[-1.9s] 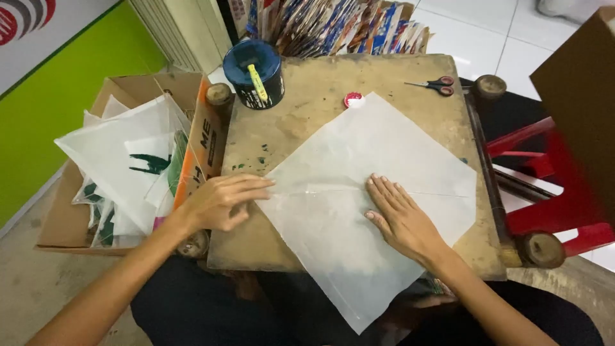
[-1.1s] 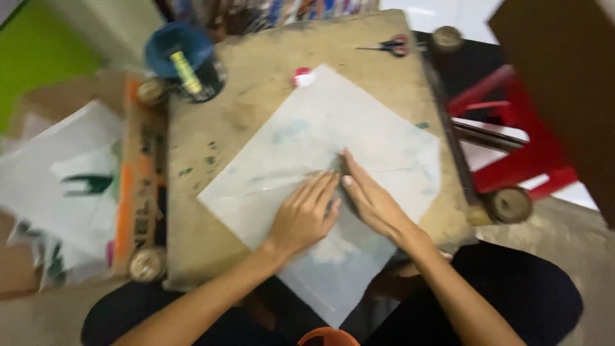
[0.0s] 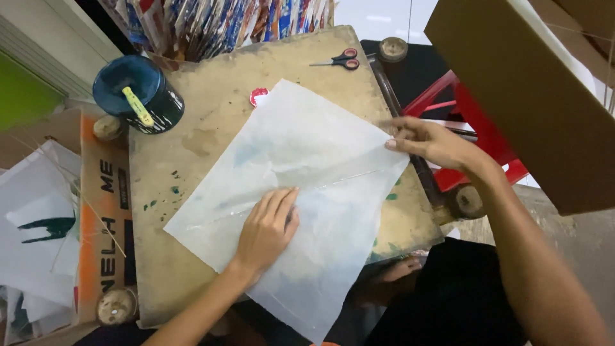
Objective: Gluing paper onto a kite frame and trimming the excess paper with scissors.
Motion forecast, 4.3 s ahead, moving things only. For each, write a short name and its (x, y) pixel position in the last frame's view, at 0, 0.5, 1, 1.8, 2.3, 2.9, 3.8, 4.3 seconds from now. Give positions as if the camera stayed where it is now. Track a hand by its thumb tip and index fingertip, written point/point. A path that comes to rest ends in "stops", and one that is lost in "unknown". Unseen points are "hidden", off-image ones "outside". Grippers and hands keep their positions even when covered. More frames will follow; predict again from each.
white kite paper with thin bamboo frame: (288, 197) (297, 198) (314, 194) (302, 200) (300, 199) stops
left hand: (296, 210)/(297, 192) (353, 195)/(360, 181) (377, 176)/(386, 168) (365, 167)/(374, 161) (365, 170)/(372, 166) (360, 169)/(370, 165) (373, 190)/(369, 155) (374, 200)/(364, 160)
right hand: (390, 144)/(385, 123) (389, 142)/(373, 120) (406, 145)/(392, 133) (406, 154)/(382, 128) (410, 155)/(387, 135) (418, 153)/(401, 127) (401, 136)/(400, 108) (375, 158)/(390, 125)

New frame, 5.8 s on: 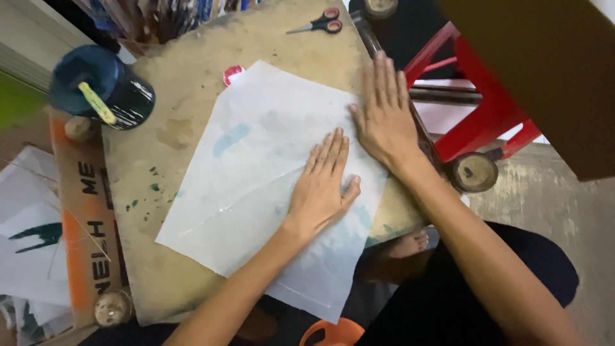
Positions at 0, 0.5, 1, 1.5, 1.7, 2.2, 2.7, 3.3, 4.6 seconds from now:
white kite paper with thin bamboo frame: (283, 181) (285, 181) (284, 183) (284, 180) (283, 183) (288, 178) (286, 179) (282, 179) (271, 187)
left hand: (356, 178)/(346, 138) (359, 177)/(348, 138) (338, 94)/(316, 64) (296, 110)/(277, 81) (286, 113)/(267, 87) (270, 129)/(254, 97) (248, 143)/(219, 123) (212, 165)/(182, 141) (143, 204)/(106, 190)
right hand: (349, 104)/(369, 62) (351, 99)/(365, 61) (355, 103)/(374, 62) (358, 100)/(375, 60) (337, 111)/(344, 65) (309, 124)/(317, 85) (265, 147)/(266, 110) (271, 149)/(253, 109) (196, 193)/(179, 161)

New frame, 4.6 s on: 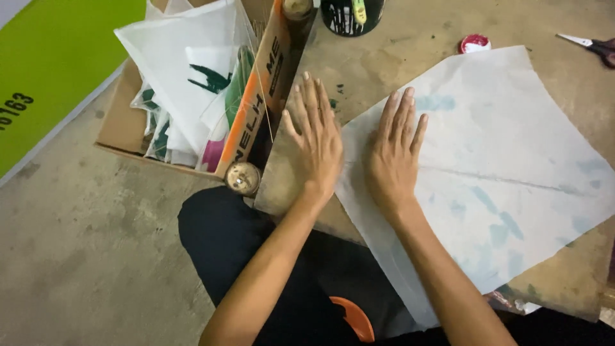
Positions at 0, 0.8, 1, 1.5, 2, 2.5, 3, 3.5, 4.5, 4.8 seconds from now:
left hand: (330, 113)/(319, 81) (318, 111)/(303, 84) (335, 106)/(323, 76) (361, 112)/(353, 80) (392, 119)/(389, 85) (410, 124)/(409, 91) (478, 140)/(486, 103) (522, 153)/(521, 113) (526, 153)/(525, 117) (389, 176)/(406, 158)
right hand: (378, 134)/(393, 97) (356, 131)/(372, 96) (359, 133)/(374, 97) (372, 132)/(393, 98) (424, 129)/(454, 95) (492, 140)/(533, 103) (518, 146)/(574, 115) (589, 148)/outside (534, 178)/(565, 139) (491, 184)/(499, 150)

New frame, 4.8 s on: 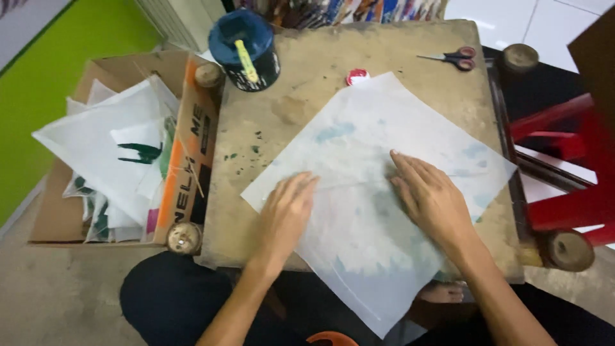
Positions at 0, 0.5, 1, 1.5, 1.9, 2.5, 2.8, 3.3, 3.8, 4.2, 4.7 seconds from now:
left hand: (311, 198)/(320, 179) (273, 176)/(274, 152) (275, 174)/(281, 147) (265, 192)/(252, 164) (262, 198)/(260, 176) (257, 201)/(239, 182) (262, 201)/(254, 188) (238, 201)/(249, 179) (254, 199)/(261, 200) (250, 207)/(266, 194) (286, 191)/(279, 189)
right hand: (393, 184)/(389, 154) (367, 189)/(354, 165) (369, 185)/(350, 158) (369, 187)/(348, 158) (332, 195)/(311, 164) (265, 197)/(231, 158) (259, 203)/(229, 162) (265, 199)/(239, 154) (274, 196)/(241, 146) (405, 155)/(402, 129) (503, 167)/(527, 137)

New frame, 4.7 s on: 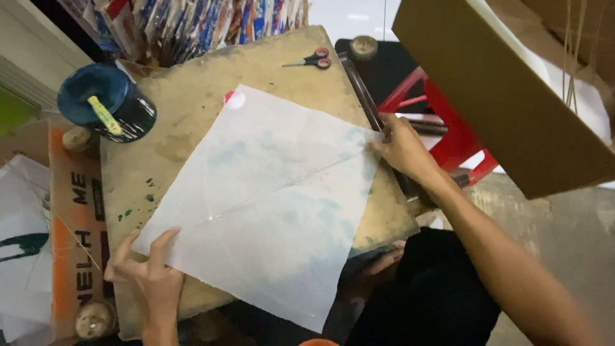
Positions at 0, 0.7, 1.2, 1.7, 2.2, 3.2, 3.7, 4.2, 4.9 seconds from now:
white kite paper with thin bamboo frame: (264, 197) (276, 200) (255, 200) (253, 206) (259, 209) (269, 209) (268, 210) (273, 219) (277, 221)
left hand: (187, 232)/(175, 233) (173, 242)/(176, 237) (155, 248)/(169, 244) (157, 250)/(169, 247) (153, 251)/(167, 247) (160, 250)/(172, 248) (165, 252)/(171, 247) (167, 251)/(173, 249) (160, 252)/(171, 245)
right hand: (370, 145)/(380, 114) (210, 220)/(200, 219) (173, 231)/(168, 231) (162, 239)/(164, 240) (168, 236)/(165, 233) (185, 237)/(174, 228) (243, 210)/(239, 204) (254, 211)/(249, 209) (259, 213)/(256, 209)

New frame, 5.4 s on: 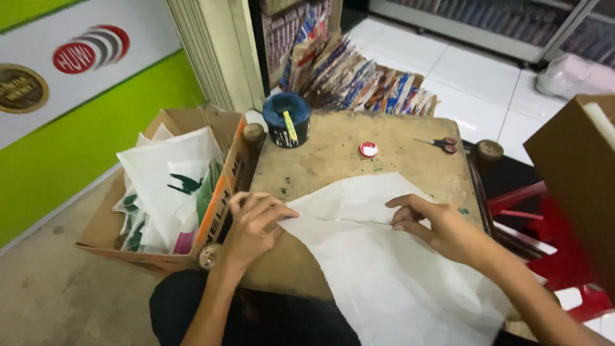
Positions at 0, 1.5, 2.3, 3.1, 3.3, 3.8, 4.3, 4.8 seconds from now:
white kite paper with thin bamboo frame: (389, 255) (384, 222) (377, 231) (377, 224) (376, 228) (387, 233) (386, 237) (397, 240)
left hand: (289, 218)/(293, 217) (303, 185)/(297, 186) (303, 194)/(296, 187) (297, 197)/(281, 185) (291, 198)/(285, 189) (295, 191)/(288, 179) (304, 169)/(295, 167) (329, 175)/(328, 181)
right hand: (401, 229)/(389, 211) (406, 222)/(402, 216) (453, 234)/(450, 214) (489, 231)/(497, 229) (483, 235)/(489, 230) (476, 246)/(486, 240) (480, 285)/(490, 271) (474, 328)/(489, 323)

